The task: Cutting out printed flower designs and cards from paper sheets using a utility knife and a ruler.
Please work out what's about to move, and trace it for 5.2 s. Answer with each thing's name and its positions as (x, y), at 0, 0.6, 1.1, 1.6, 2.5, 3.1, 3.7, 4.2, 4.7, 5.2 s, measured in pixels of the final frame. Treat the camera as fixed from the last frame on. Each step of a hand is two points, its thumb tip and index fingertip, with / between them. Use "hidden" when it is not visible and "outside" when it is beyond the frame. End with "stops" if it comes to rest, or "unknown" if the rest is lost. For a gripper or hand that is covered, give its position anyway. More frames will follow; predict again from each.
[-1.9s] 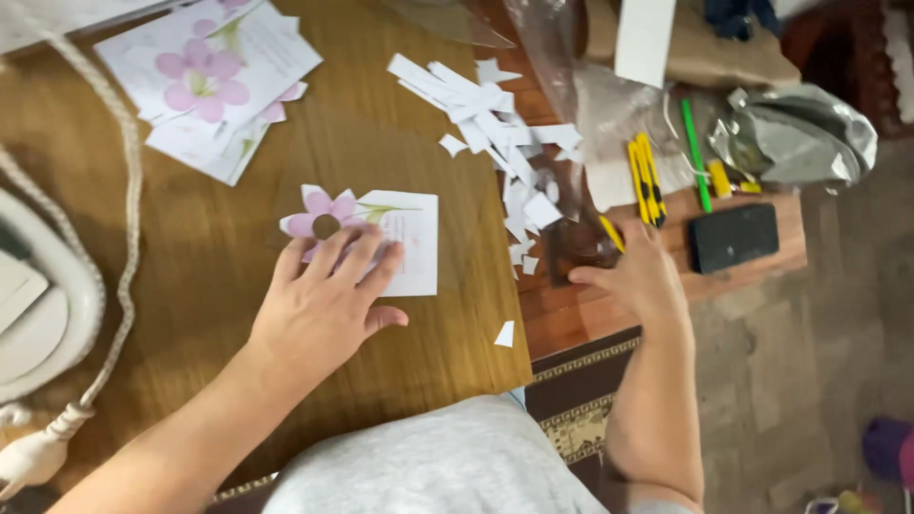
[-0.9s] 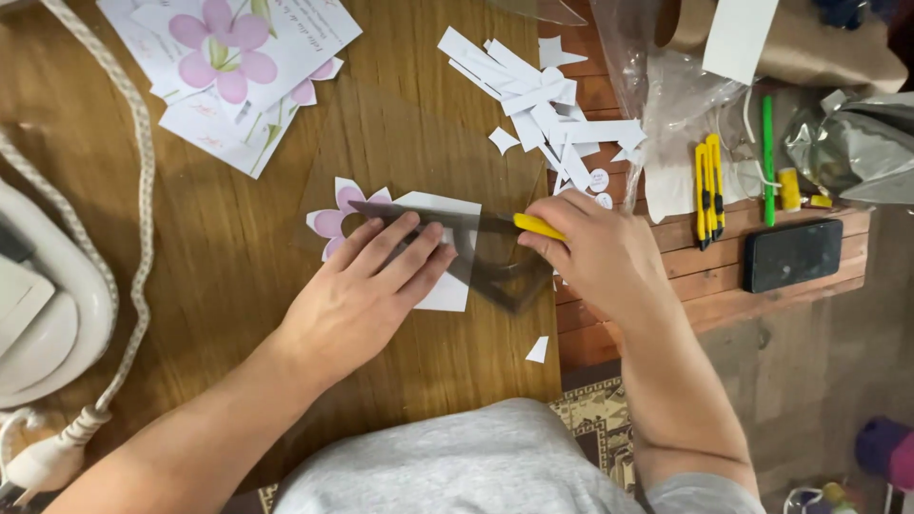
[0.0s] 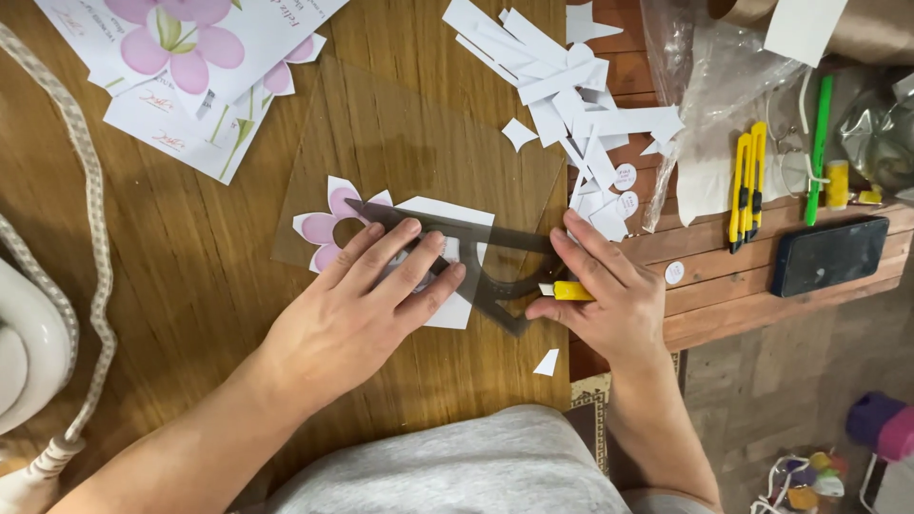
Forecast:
pink flower card with a round hole: (396, 257) (397, 257) (393, 259) (383, 260) (383, 261) (392, 257) (393, 265) (389, 270) (405, 272) (405, 277)
dark transparent set square ruler: (478, 264) (478, 263) (473, 264) (453, 262) (452, 261) (469, 263) (479, 275) (497, 236) (528, 236) (463, 264)
yellow utility knife: (577, 291) (578, 290) (596, 247) (435, 225) (426, 222) (558, 241) (595, 204) (573, 233) (621, 244) (528, 212)
left hand: (410, 294)/(455, 271) (404, 296)/(455, 271) (414, 304)/(462, 280) (416, 303)/(451, 283) (421, 309)/(447, 286) (439, 338)/(456, 283) (404, 301)/(459, 286) (413, 308)/(398, 288) (391, 315)/(390, 290) (401, 308)/(436, 268)
right hand: (522, 312)/(553, 235) (524, 305)/(554, 233) (580, 245)/(600, 216) (481, 225)/(430, 215) (480, 228)/(419, 212) (603, 244)/(554, 238) (602, 216)/(616, 150) (530, 302)/(579, 229) (590, 264)/(612, 237) (516, 232)/(530, 201)

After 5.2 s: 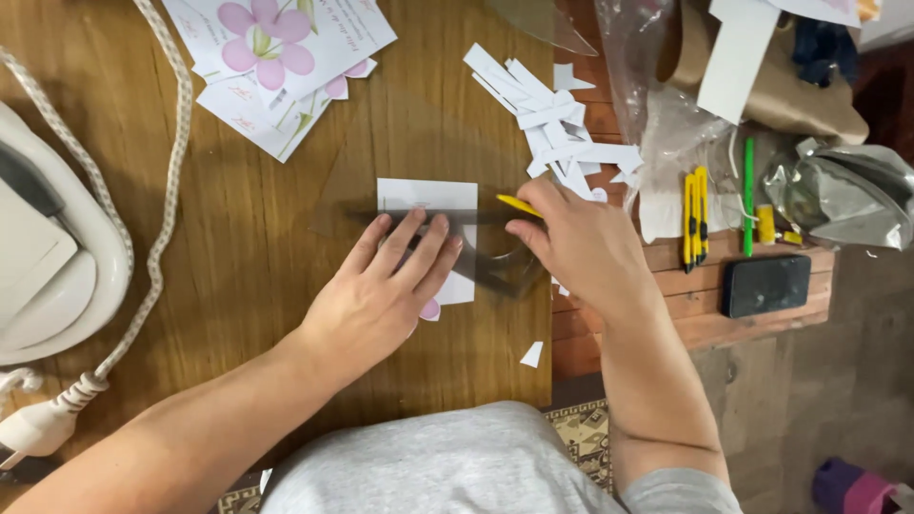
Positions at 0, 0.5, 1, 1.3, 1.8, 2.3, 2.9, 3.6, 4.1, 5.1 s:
dark transparent set square ruler: (471, 246) (464, 237) (460, 236) (460, 235) (460, 236) (459, 232) (463, 234) (470, 242) (504, 222) (455, 250)
yellow utility knife: (524, 208) (541, 229) (540, 228) (541, 225) (541, 224) (428, 194) (460, 203) (589, 211) (572, 228) (510, 214)
left hand: (417, 279)/(452, 241) (425, 287)/(460, 246) (434, 293)/(461, 243) (425, 284)/(460, 243) (432, 298)/(461, 242) (432, 308)/(459, 241) (430, 309)/(458, 244) (419, 295)/(455, 251) (432, 311)/(420, 272) (422, 280)/(447, 253)
right hand: (514, 225)/(526, 201) (517, 218)/(523, 199) (521, 212)/(525, 198) (523, 209)/(526, 196) (521, 209)/(526, 197) (466, 198)/(434, 188) (513, 207)/(461, 194) (571, 214)/(598, 162) (531, 285)/(576, 239) (514, 230)/(516, 208)

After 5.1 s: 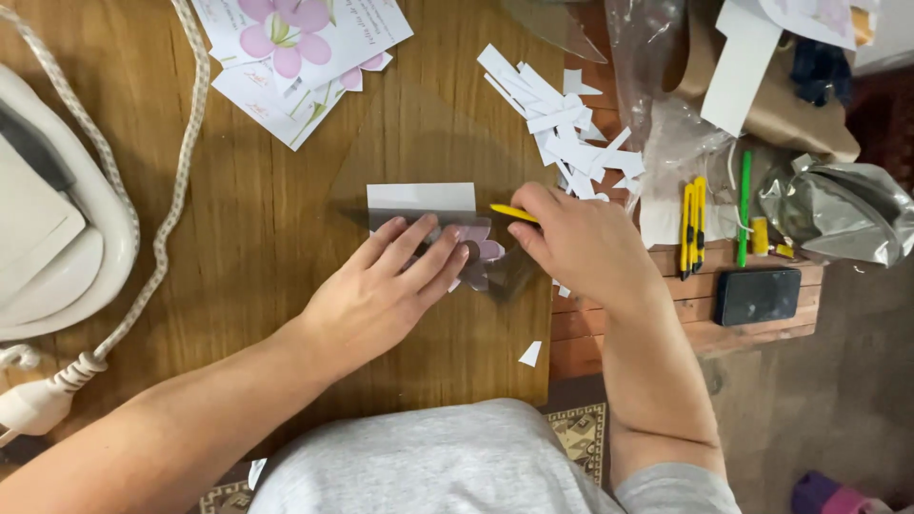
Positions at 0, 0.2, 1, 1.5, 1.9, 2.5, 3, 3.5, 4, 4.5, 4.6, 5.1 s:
yellow utility knife: (518, 214) (524, 211) (560, 237) (562, 239) (561, 238) (562, 239) (563, 240) (576, 237) (564, 238) (562, 238) (562, 240) (408, 203)
right hand: (522, 229)/(525, 208) (515, 222)/(521, 204) (520, 258)/(546, 200) (522, 253)/(547, 201) (522, 255)/(547, 200) (523, 254)/(546, 200) (524, 255)/(548, 202) (536, 253)/(558, 199) (529, 247)/(547, 195) (530, 246)/(547, 196) (532, 245)/(547, 195) (452, 214)/(409, 192)

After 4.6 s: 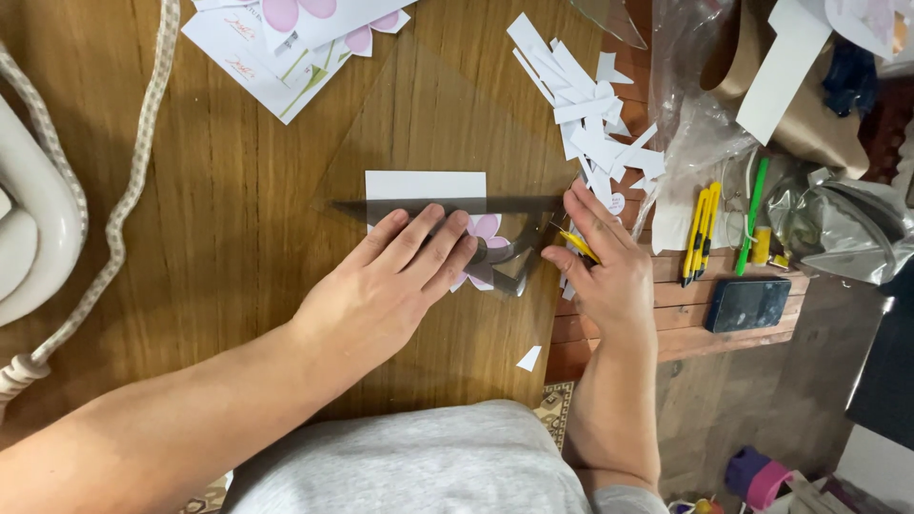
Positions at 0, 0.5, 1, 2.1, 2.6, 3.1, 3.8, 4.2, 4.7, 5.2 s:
pink flower card with a round hole: (431, 233) (432, 236) (432, 234) (449, 259) (438, 254) (434, 266) outside (337, 5) (320, 5) (320, 5)
dark transparent set square ruler: (476, 234) (472, 248) (470, 247) (510, 287) (625, 245) (641, 319) (650, 321) (642, 288) (670, 315) (648, 285)
yellow utility knife: (580, 246) (414, 201) (418, 205) (576, 246) (709, 282) (702, 362) (702, 358) (689, 321) (677, 241) (643, 148)
pile of white paper scraps: (586, 114) (586, 114) (586, 114) (586, 114) (586, 114) (586, 114) (586, 114) (586, 114) (584, 121) (588, 156)
left hand: (425, 284)/(470, 239) (434, 282)/(471, 239) (428, 289)/(471, 237) (434, 303)/(447, 237) (407, 302)/(404, 189) (402, 257)/(406, 227) (308, 14)/outside (380, 35)/outside (478, 180)/(463, 52) (447, 243)/(451, 154)
right hand: (546, 248)/(569, 196) (466, 210)/(420, 183) (468, 213)/(409, 194) (517, 309)/(554, 216) (660, 265)/(661, 273) (674, 348)/(673, 347) (664, 341)/(670, 326) (648, 303)/(663, 309) (624, 220)/(634, 173) (612, 133)/(605, 106)

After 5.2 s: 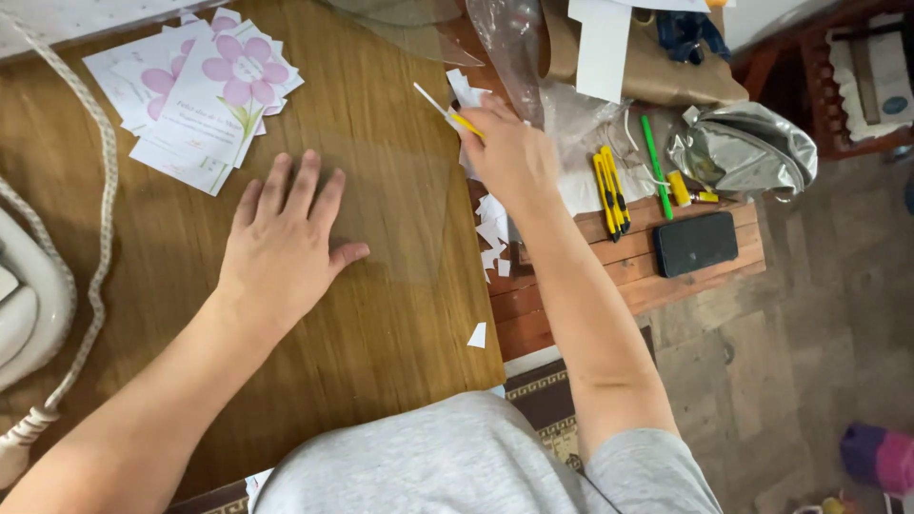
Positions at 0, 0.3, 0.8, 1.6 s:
dark transparent set square ruler: (520, 228) (520, 228) (541, 220) (546, 216)
yellow utility knife: (468, 126) (514, 127) (571, 155) (555, 161)
pile of white paper scraps: (478, 157) (481, 152) (498, 153) (498, 153)
right hand: (467, 129)/(459, 112) (500, 134)/(512, 118) (573, 176)/(577, 154) (744, 145)/(759, 135)

